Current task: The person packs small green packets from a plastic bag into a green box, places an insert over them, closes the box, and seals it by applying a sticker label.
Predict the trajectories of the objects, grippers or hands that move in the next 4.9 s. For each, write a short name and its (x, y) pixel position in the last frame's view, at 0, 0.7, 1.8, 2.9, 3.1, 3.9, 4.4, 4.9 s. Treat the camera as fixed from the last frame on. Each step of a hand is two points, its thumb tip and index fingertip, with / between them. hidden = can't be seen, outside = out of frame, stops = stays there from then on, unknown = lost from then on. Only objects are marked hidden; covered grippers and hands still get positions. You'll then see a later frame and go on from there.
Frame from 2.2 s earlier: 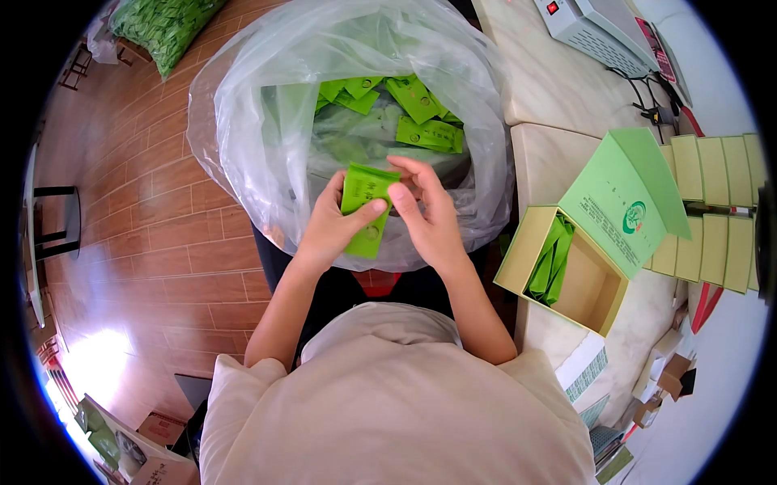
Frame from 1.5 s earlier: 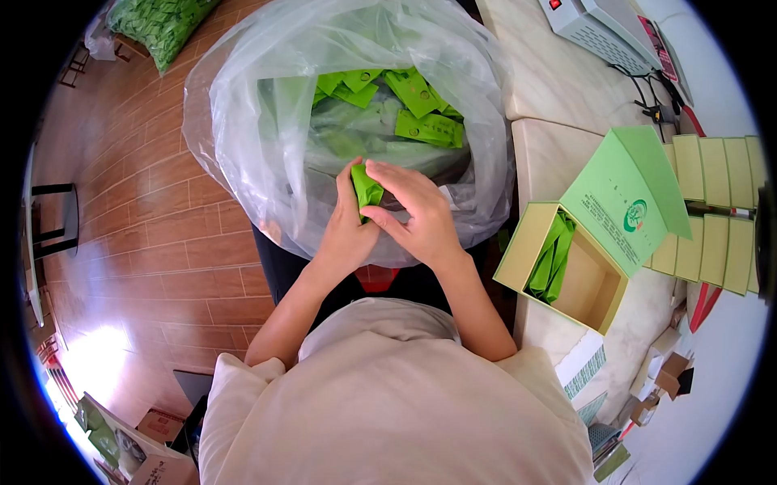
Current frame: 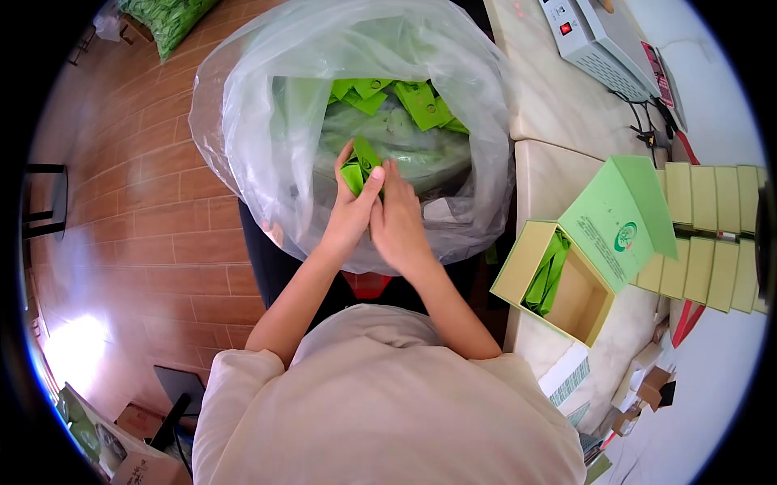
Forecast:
bunch of green packets: (361, 167) (346, 216) (377, 188) (344, 195) (350, 196) (332, 182) (322, 186) (365, 193)
left hand: (374, 166)/(356, 146) (334, 168)/(363, 165) (396, 210)/(340, 145) (336, 179)/(344, 170) (326, 176)/(339, 143) (281, 146)/(319, 171) (285, 152)/(316, 176) (370, 175)/(341, 132)
right hand: (372, 198)/(389, 163) (335, 207)/(329, 159) (413, 162)/(387, 175) (376, 229)/(401, 191) (370, 223)/(375, 194) (374, 234)/(387, 225) (368, 237)/(374, 232) (396, 187)/(379, 190)

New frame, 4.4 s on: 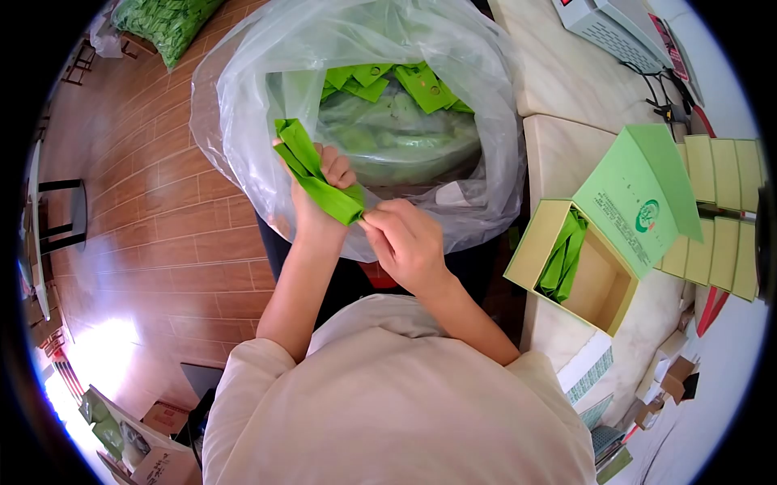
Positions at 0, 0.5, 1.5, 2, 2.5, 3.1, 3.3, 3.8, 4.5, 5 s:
bunch of green packets: (318, 176) (363, 180) (349, 178) (342, 176) (343, 191) (344, 174) (344, 175) (334, 180) (337, 188) (323, 185)
small green packet: (422, 87) (422, 87) (392, 110) hidden hidden hidden hidden hidden hidden hidden
left hand: (282, 146)/(315, 166) (363, 160)/(334, 120) (359, 153)/(338, 146) (343, 151)/(343, 139) (341, 165)/(358, 161) (342, 146)/(352, 143) (357, 153)/(348, 140) (357, 169)/(311, 130) (339, 166)/(329, 150) (317, 178)/(341, 138)
right hand: (367, 224)/(371, 218) (396, 172)/(381, 176) (420, 119)/(427, 116) (410, 185)/(411, 197) (415, 55)/(415, 64) (387, 213)/(374, 168) (391, 223)/(390, 202) (388, 216)/(391, 213) (387, 217)/(359, 194) (397, 197)/(405, 180)

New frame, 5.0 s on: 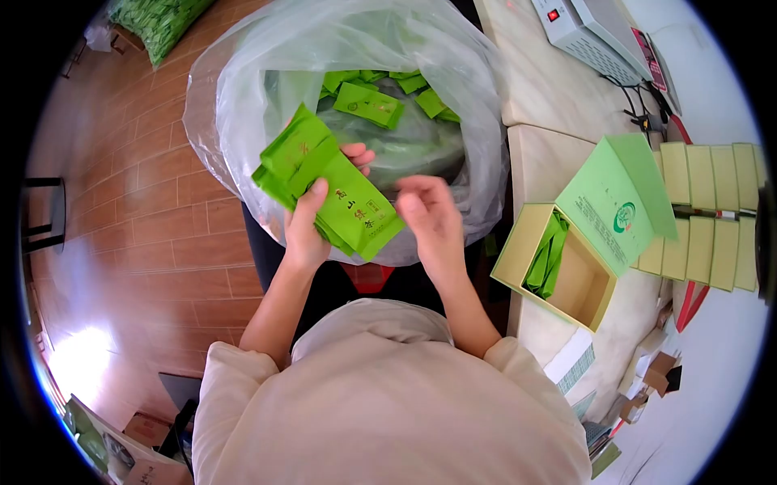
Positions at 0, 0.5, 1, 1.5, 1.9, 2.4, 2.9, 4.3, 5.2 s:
bunch of green packets: (325, 184) (322, 205) (322, 231) (351, 191) (397, 198) (390, 203) (375, 203) (593, 286) (551, 285)
left hand: (323, 177)/(343, 140) (332, 207)/(325, 173) (358, 222)/(345, 203) (365, 183)/(358, 163) (426, 176)/(379, 121) (367, 150)/(415, 163) (378, 170)/(375, 155) (623, 287)/(617, 241) (586, 254)/(603, 229)
right hand: (395, 198)/(400, 183) (409, 213)/(413, 200) (411, 210)/(409, 204) (419, 197)/(418, 184) (436, 182)/(418, 179) (379, 262)/(400, 192) (427, 234)/(446, 227) (631, 273)/(620, 248) (586, 261)/(594, 258)

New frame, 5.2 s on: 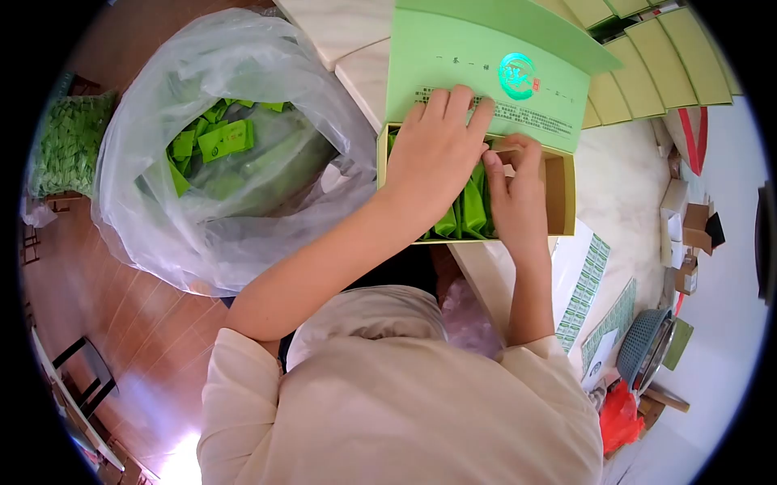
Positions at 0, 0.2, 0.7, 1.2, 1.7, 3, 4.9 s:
bunch of green packets: (469, 204) (469, 203) (491, 193) stops
green box with hinged lid: (477, 182) (479, 183) (497, 187) stops
small green packet: (226, 141) (226, 141) (226, 141) (219, 161) (231, 231) (222, 226) (189, 198)
small green packet: (269, 101) (269, 101) (269, 101) (269, 101) (269, 101) (267, 100) (235, 213)
left hand: (483, 146)/(483, 103) (477, 158)/(478, 102) (377, 231)/(353, 176) (207, 222)/(215, 207) (223, 238)/(239, 195) (218, 219)/(220, 209) (138, 255)/(165, 240)
right hand: (492, 153)/(506, 143) (512, 159)/(522, 151) (284, 241)/(272, 230) (234, 172)/(218, 143) (238, 250)/(193, 219) (284, 102)/(265, 78) (237, 198)/(264, 198)

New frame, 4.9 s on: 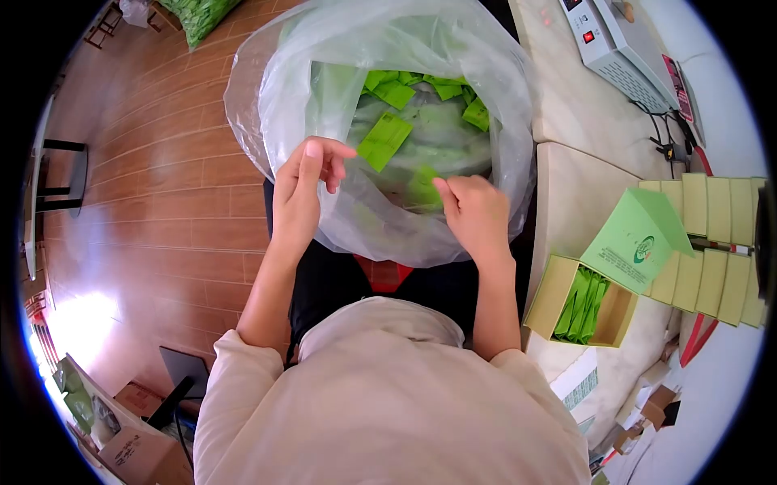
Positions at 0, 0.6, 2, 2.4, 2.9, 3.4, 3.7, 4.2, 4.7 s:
small green packet: (425, 189) (403, 201) (349, 184) (358, 184) (351, 186) (386, 181) (343, 171) (344, 179) (354, 182)
left hand: (308, 139)/(346, 153) (395, 189)/(379, 191) (305, 135)/(331, 166) (325, 137)/(353, 176) (307, 140)/(330, 171) (342, 133)/(387, 131) (308, 129)/(328, 150) (333, 149)/(330, 161) (350, 153)/(349, 164)
right hand: (441, 181)/(454, 198) (410, 184)/(430, 193) (371, 229)/(387, 227) (372, 206)/(391, 224) (376, 220)/(387, 229) (413, 180)/(394, 209) (385, 213)/(397, 205) (379, 222)/(385, 214) (378, 230)/(370, 221)

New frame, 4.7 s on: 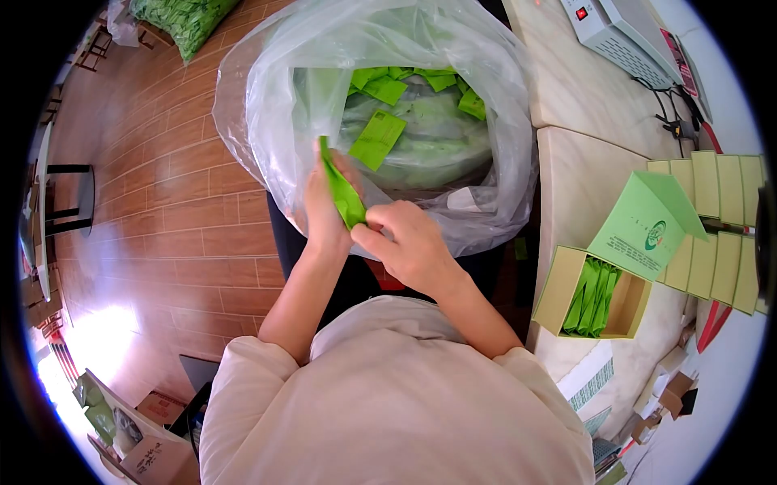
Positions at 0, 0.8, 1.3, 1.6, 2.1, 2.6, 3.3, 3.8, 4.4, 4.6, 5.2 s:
small green packet: (341, 188) (333, 211) (315, 201) (321, 191) (351, 192) (327, 188) (337, 162) (336, 187) (327, 214) (319, 218) (421, 183)
left hand: (338, 157)/(337, 169) (273, 189)/(325, 199) (256, 177)/(303, 191) (264, 158)/(293, 173) (354, 160)/(355, 173) (281, 149)/(309, 165) (310, 151)/(338, 159) (300, 161)/(340, 178) (302, 207)/(328, 205) (299, 213)/(325, 206) (342, 159)/(367, 178)
right hand: (371, 233)/(360, 226) (356, 217)/(374, 230) (370, 226)/(376, 229) (365, 224)/(383, 217) (358, 245)/(350, 236) (364, 224)/(378, 211) (373, 215)/(383, 203) (371, 231)/(372, 227) (359, 221)/(370, 236) (368, 226)/(364, 223) (448, 165)/(431, 162)

